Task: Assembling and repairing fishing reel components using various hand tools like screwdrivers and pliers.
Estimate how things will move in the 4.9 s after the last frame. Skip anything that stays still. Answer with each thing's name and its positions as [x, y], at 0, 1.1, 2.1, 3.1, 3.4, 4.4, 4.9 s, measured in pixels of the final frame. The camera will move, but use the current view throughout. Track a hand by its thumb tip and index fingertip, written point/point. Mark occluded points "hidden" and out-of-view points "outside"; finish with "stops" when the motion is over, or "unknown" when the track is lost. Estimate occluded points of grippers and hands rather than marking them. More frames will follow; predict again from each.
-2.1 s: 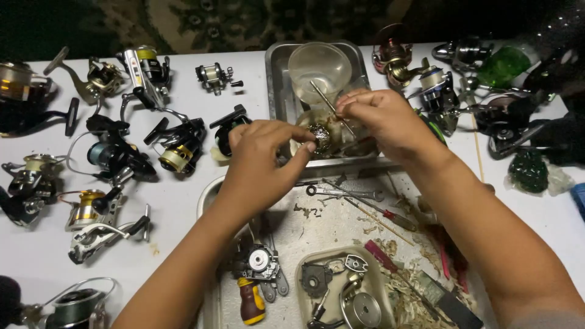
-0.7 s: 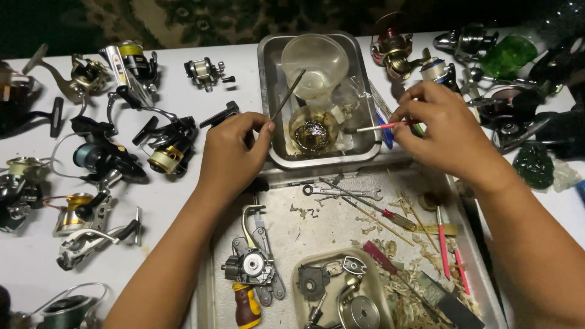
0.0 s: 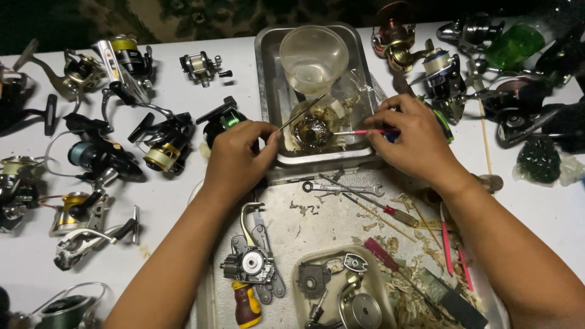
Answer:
thin metal reel shaft: [301, 113] [295, 123] [312, 137] hidden hidden [336, 164] [338, 162]
dirty tissue scrap: hidden [417, 268] [439, 234] [333, 175] [338, 171] [369, 165] [371, 161]
left hand: [277, 134]/[279, 131] [270, 131]/[266, 137] [282, 146]/[279, 151] [323, 182]/[317, 186] [325, 183]/[320, 184] [309, 171]/[307, 179] [303, 160]/[307, 159]
right hand: [371, 135]/[369, 124] [429, 281]/[412, 263] [463, 222]/[451, 212] [337, 181]/[333, 171] [343, 181]/[339, 172] [371, 168]/[366, 157] [373, 166]/[369, 157]

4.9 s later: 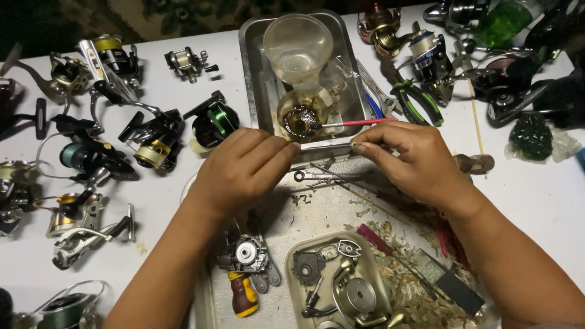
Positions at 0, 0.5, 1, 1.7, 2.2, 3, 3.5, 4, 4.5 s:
thin metal reel shaft: [324, 148] [312, 143] [318, 152] [312, 153] [307, 154] [327, 147] [322, 146] [320, 139] [300, 149]
dirty tissue scrap: [356, 146] [378, 123] [339, 150] [336, 156] [334, 160] [352, 141] [349, 150] [352, 157] [330, 181]
left hand: [288, 148]/[292, 147] [282, 149]/[287, 149] [300, 159]/[301, 156] [312, 164]/[314, 165] [308, 159]/[312, 121] [306, 165]/[313, 156] [298, 154]/[297, 155] [305, 141]/[305, 131] [302, 156]/[304, 142]
right hand: [358, 151]/[355, 142] [384, 126]/[376, 122] [346, 162]/[338, 157] [323, 169]/[308, 147] [337, 157]/[324, 154] [346, 143]/[349, 129] [348, 154]/[347, 141] [349, 140]/[345, 131] [326, 169]/[324, 158]

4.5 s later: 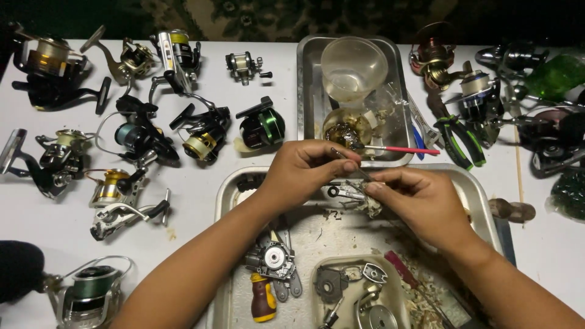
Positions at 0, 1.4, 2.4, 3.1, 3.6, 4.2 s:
thin metal reel shaft: [349, 164] [343, 159] [311, 137] [316, 128] stops
dirty tissue scrap: [371, 201] [356, 202] [424, 259] [433, 278] hidden hidden
left hand: [356, 172]/[359, 159] [353, 159]/[346, 161] [309, 123]/[324, 114] [317, 128]/[322, 100] stops
right hand: [369, 189]/[367, 177] [345, 195]/[338, 189] [424, 253]/[423, 239] [439, 285]/[436, 270] [439, 295]/[434, 279] [453, 287]/[453, 275]

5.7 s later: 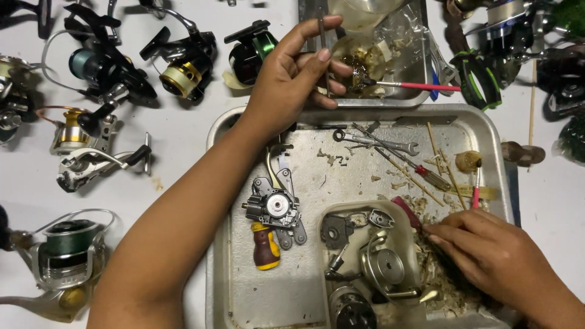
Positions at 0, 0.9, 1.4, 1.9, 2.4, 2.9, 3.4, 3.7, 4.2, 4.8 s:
thin metal reel shaft: [325, 57] [335, 64] [333, 87] [332, 91] [331, 91] [331, 90] [335, 78] [336, 75] [335, 77] [332, 66]
small metal slider block: hidden hidden hidden [343, 224] [357, 219] hidden hidden hidden hidden [339, 165]
left hand: [329, 54]/[336, 21] [342, 71]/[347, 42] [340, 76]/[342, 78] [342, 75]/[350, 77] [340, 74]/[344, 77] [342, 75]/[344, 76] [344, 74]/[350, 60] [344, 75]/[350, 53] [345, 74]/[350, 58] [339, 70]/[348, 43]
right hand: [436, 246]/[426, 229] [386, 172]/[380, 161] [328, 253]/[358, 247] [354, 234]/[381, 240] [369, 227]/[379, 226] [342, 241]/[361, 234] [342, 243]/[348, 248] [335, 238]/[354, 255] [339, 240]/[353, 252] [343, 173]/[343, 168]

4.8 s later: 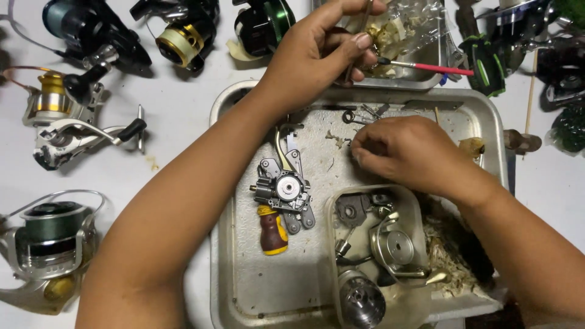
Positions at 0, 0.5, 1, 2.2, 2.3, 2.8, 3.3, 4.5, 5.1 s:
thin metal reel shaft: [360, 37] [359, 33] [363, 30] [445, 114] [431, 115] [388, 127] [380, 128] hidden hidden
open reel body with gold foot: [287, 187] [287, 187] [287, 187] [287, 187] [287, 187] [287, 187] [289, 188] [290, 183] [385, 119]
small metal slider block: [353, 146] [394, 119] [441, 126] [438, 125] hidden hidden hidden hidden hidden
left hand: [368, 41]/[381, 11] [366, 33]/[376, 14] [366, 36]/[377, 20] [465, 127]/[466, 68] [436, 131]/[425, 60] [280, 158]/[286, 141] [292, 196]/[277, 159] [307, 217]/[292, 178] [419, 140]/[385, 48]
right hand: [357, 155]/[356, 150] [399, 128]/[392, 118] [441, 144]/[446, 132] [434, 137]/[428, 115] [433, 145]/[427, 118] [396, 144]/[393, 136] [386, 151]/[390, 148] [354, 161]/[343, 156] [429, 119]/[414, 99]

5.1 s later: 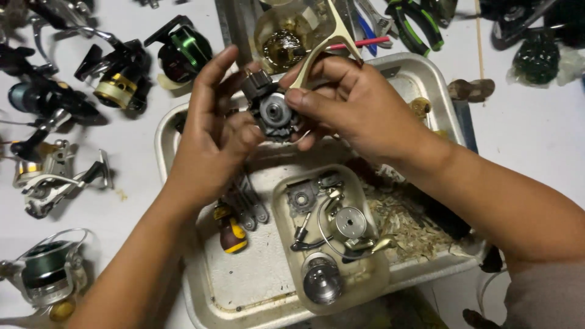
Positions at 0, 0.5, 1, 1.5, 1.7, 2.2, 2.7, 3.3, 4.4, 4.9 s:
open reel body with gold foot: [276, 110] [256, 120] [244, 125] [250, 127] [252, 130] [243, 144] [236, 142] [242, 144] [252, 148] [254, 146]
thin screwdriver with red and clear handle: hidden hidden [360, 123] [364, 123] [391, 107] [366, 130] [332, 142] [330, 143] [332, 156] [343, 146]
left hand: [257, 127]/[233, 52] [244, 96]/[248, 83] [233, 107]/[238, 86] [240, 114]/[251, 87] [245, 115]/[253, 94] [239, 118]/[260, 119] [248, 117]/[259, 119] [234, 126]/[259, 123] [250, 131]/[264, 129] [251, 131]/[264, 127]
right hand: [290, 103]/[282, 88] [341, 133]/[333, 125] [387, 134]/[382, 128] [383, 140]/[379, 123] [416, 121]/[410, 111] [409, 151]/[385, 126] [369, 160]/[345, 135] [365, 155]/[343, 138] [371, 175]/[343, 154] [368, 160]/[353, 138]

